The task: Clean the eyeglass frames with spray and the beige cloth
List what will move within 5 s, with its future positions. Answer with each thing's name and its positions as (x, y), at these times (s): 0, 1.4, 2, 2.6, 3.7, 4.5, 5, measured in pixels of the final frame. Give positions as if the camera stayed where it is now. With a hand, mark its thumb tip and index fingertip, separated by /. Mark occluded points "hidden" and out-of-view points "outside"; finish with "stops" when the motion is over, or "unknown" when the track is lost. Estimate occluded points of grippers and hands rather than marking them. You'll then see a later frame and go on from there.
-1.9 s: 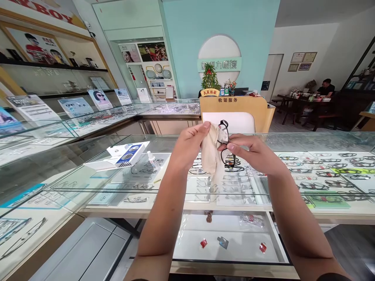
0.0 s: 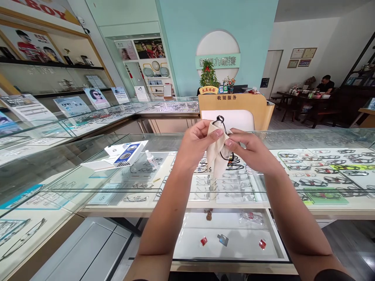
black eyeglasses: (225, 138) (222, 132) (220, 132) (220, 139) (228, 133) (231, 130) (234, 131)
beige cleaning cloth: (216, 151) (218, 144) (216, 145) (213, 145) (217, 148) (209, 137) (211, 138)
left hand: (226, 131)/(220, 129) (230, 127)/(228, 133) (224, 124)/(225, 128) (215, 123)/(216, 136) (209, 118)/(211, 126) (233, 144)/(222, 116) (231, 140)/(219, 120)
right hand: (225, 141)/(237, 154) (223, 144)/(234, 156) (222, 141)/(231, 154) (229, 136)/(223, 142) (230, 134)/(232, 138) (233, 133)/(236, 134) (236, 133)/(235, 133)

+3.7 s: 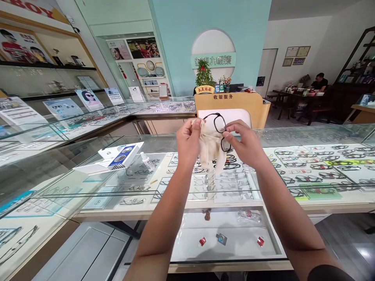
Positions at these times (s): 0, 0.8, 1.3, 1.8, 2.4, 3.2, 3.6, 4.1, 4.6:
black eyeglasses: (222, 133) (224, 130) (227, 130) (228, 128) (216, 116) (221, 120) stops
beige cleaning cloth: (211, 148) (202, 137) (205, 139) (205, 136) (192, 131) (198, 134) stops
left hand: (202, 118)/(205, 126) (226, 144)/(215, 116) (225, 140)/(212, 120) (225, 136)/(212, 119) (212, 125)/(194, 114) (219, 126)/(201, 116) (217, 126)/(202, 115) (215, 126)/(200, 112) (216, 126)/(198, 113)
right hand: (224, 133)/(226, 137) (227, 132)/(230, 134) (230, 133)/(229, 132) (232, 131)/(229, 129) (241, 118)/(239, 116) (243, 115)/(244, 124) (245, 115)/(247, 122) (247, 116)/(249, 115) (245, 117)/(246, 116)

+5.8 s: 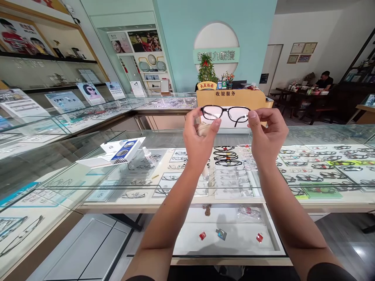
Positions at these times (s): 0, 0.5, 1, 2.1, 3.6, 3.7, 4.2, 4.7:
black eyeglasses: (225, 113) (224, 114) (226, 116) (225, 116) (225, 116) (225, 116) (219, 119) (222, 119)
left hand: (219, 120)/(204, 110) (220, 119)/(206, 112) (222, 121)/(209, 120) (223, 123)/(201, 108) (221, 122)/(201, 108) (222, 122)/(201, 109) (216, 124)/(201, 111) (217, 124)/(205, 113)
right hand: (251, 111)/(252, 118) (248, 114)/(251, 119) (251, 111)/(254, 119) (244, 113)/(244, 116) (248, 113)/(247, 115) (248, 113)/(247, 115) (242, 117)/(246, 117) (244, 116)/(241, 115)

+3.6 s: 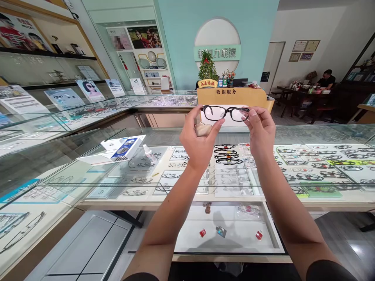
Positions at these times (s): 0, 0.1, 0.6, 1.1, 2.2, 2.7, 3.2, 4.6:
black eyeglasses: (227, 113) (227, 113) (222, 116) (225, 117) (237, 126) (230, 118) (231, 142) (231, 167)
beige cleaning cloth: (203, 130) (204, 130) (201, 129) (203, 131) (213, 145) (214, 149) (216, 157) (215, 170)
left hand: (224, 120)/(202, 106) (224, 120)/(203, 106) (218, 121)/(202, 109) (219, 122)/(207, 111) (233, 128)/(222, 114) (233, 124)/(228, 125) (227, 143)/(225, 147) (229, 157)/(228, 159)
right hand: (251, 111)/(249, 112) (251, 111)/(249, 113) (244, 115)/(249, 114) (246, 114)/(244, 113) (236, 127)/(235, 130) (229, 124)/(228, 124) (248, 115)/(251, 131) (239, 119)/(246, 137)

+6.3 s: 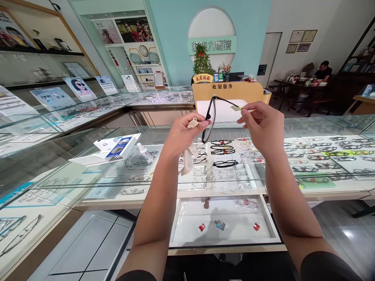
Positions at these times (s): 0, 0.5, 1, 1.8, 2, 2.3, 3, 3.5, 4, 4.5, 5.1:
beige cleaning cloth: (189, 153) (198, 155) (203, 157) hidden (195, 149) (204, 154) (164, 157) (155, 161) stops
black eyeglasses with green tag: (211, 117) (219, 116) (223, 118) (195, 97) (207, 104) (217, 108) (222, 113) (222, 111) (224, 111) (224, 110) (223, 116)
small white spray bottle: (144, 153) (144, 153) (144, 153) (144, 153) (144, 153) (144, 153) (144, 153) (146, 140) (147, 129) (149, 117) (193, 121)
left hand: (210, 123)/(205, 125) (216, 121)/(212, 125) (223, 122)/(217, 127) (197, 106)/(193, 113) (207, 110)/(202, 116) (220, 118)/(214, 121) (173, 125)/(171, 127) (155, 131)/(140, 125) unknown
right hand: (242, 110)/(241, 113) (223, 116)/(232, 108) (232, 120)/(238, 99) (238, 121)/(233, 121) (231, 122)/(231, 117) (211, 131)/(211, 117) (216, 128)/(216, 119) (217, 128)/(217, 120) (219, 127)/(219, 119) (220, 124)/(217, 117) (220, 124)/(216, 124)

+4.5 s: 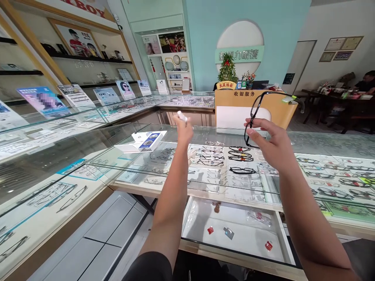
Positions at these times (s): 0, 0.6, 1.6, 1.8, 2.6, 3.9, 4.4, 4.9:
beige cleaning cloth: (190, 155) (190, 155) (190, 155) (190, 155) (190, 155) (190, 155) (192, 158) (194, 145)
black eyeglasses with green tag: (254, 118) (251, 123) (244, 126) (250, 123) stops
small white spray bottle: (183, 118) (230, 125) hidden hidden (178, 134) hidden (177, 142) (177, 142)
left hand: (188, 121)/(184, 117) (229, 119)/(233, 123) unknown
right hand: (248, 131)/(245, 124) (248, 130)/(244, 130) (245, 132)/(235, 130) (249, 126)/(240, 124) (251, 126)/(241, 124) (253, 126)/(244, 124) stops

